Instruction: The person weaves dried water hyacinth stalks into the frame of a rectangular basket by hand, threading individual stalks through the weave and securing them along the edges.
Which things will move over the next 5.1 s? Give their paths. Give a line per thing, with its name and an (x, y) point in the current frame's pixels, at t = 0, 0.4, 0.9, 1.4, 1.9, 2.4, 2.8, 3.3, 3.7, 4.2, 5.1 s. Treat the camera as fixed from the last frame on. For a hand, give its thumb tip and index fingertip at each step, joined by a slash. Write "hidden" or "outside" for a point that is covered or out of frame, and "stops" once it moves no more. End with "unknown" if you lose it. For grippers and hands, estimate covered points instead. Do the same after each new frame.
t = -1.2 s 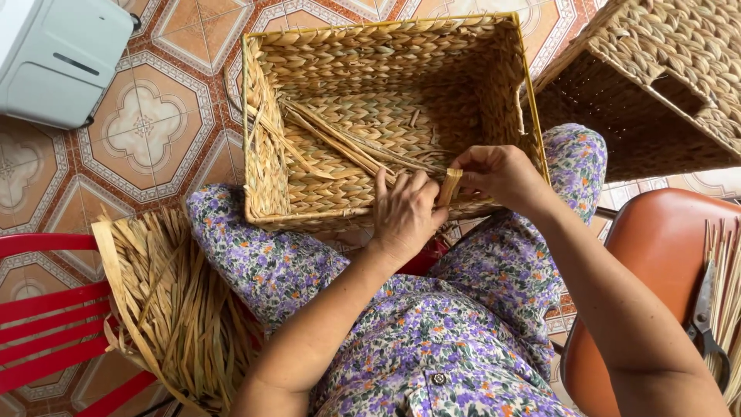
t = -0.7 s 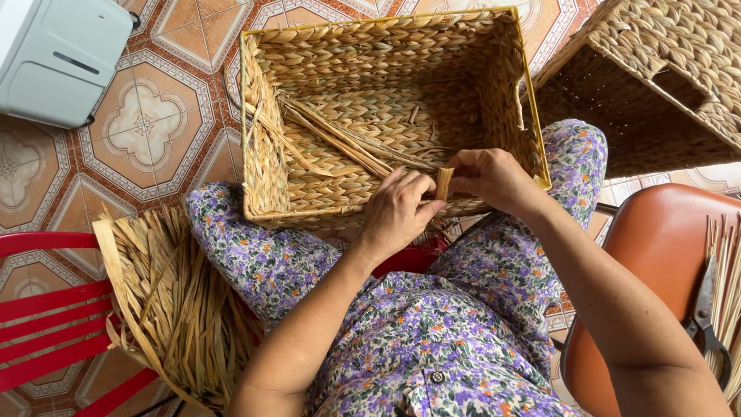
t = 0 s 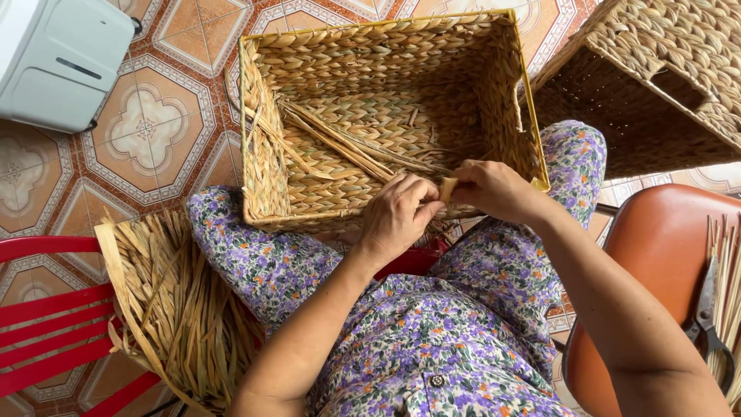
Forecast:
dried water hyacinth stalk: (447, 189) (449, 189) (456, 224) (453, 214) (455, 163) (457, 190) (455, 190) (457, 194) (459, 186) (471, 210) (457, 172)
left hand: (443, 207)/(429, 201) (440, 191)/(432, 195) (439, 196)/(432, 195) (438, 204)/(439, 196) (452, 194)/(446, 192) (461, 212)/(446, 190) (456, 207)/(445, 186) (456, 209)/(447, 199) (454, 189)/(444, 189) (453, 197)/(444, 186) (457, 191)/(447, 189)
right hand: (453, 199)/(448, 190) (457, 210)/(444, 216) (501, 218)/(481, 215) (462, 220)/(453, 244) (456, 175)/(437, 159) (467, 185)/(459, 176) (468, 180)/(464, 168) (469, 193)/(467, 185) (481, 193)/(477, 187) (487, 217)/(480, 237) (472, 179)/(453, 167)

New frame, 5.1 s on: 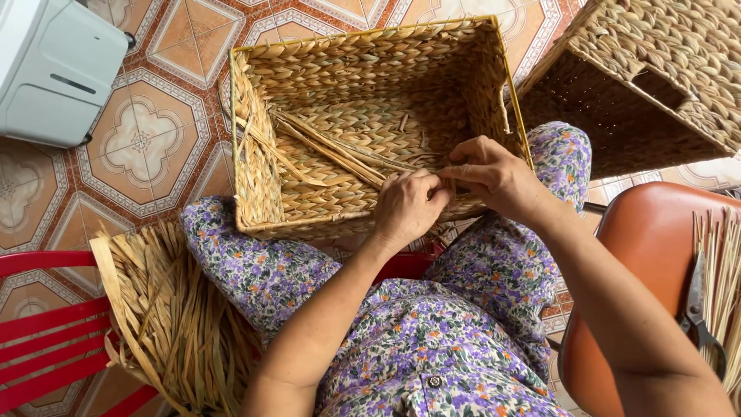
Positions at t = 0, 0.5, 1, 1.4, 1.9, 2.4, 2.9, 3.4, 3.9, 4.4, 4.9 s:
dried water hyacinth stalk: (448, 174) (453, 193) (453, 195) (455, 193) (457, 198) (456, 217) (458, 207) hidden hidden hidden hidden
left hand: (449, 193)/(439, 191) (453, 209)/(441, 188) (455, 205)/(442, 198) (453, 196)/(442, 199) (456, 196)/(443, 198) (453, 198)/(447, 196) (453, 214)/(452, 195) (460, 193)/(451, 186) (456, 201)/(457, 191) (465, 203)/(447, 187) (456, 200)/(445, 184)
right hand: (462, 181)/(443, 169) (459, 186)/(452, 181) (460, 192)/(456, 184) (475, 195)/(475, 188) (461, 206)/(458, 211) (467, 224)/(461, 227) (469, 211)/(465, 219) (477, 182)/(453, 172) (465, 191)/(454, 177) (469, 190)/(465, 181) (464, 190)/(459, 188)

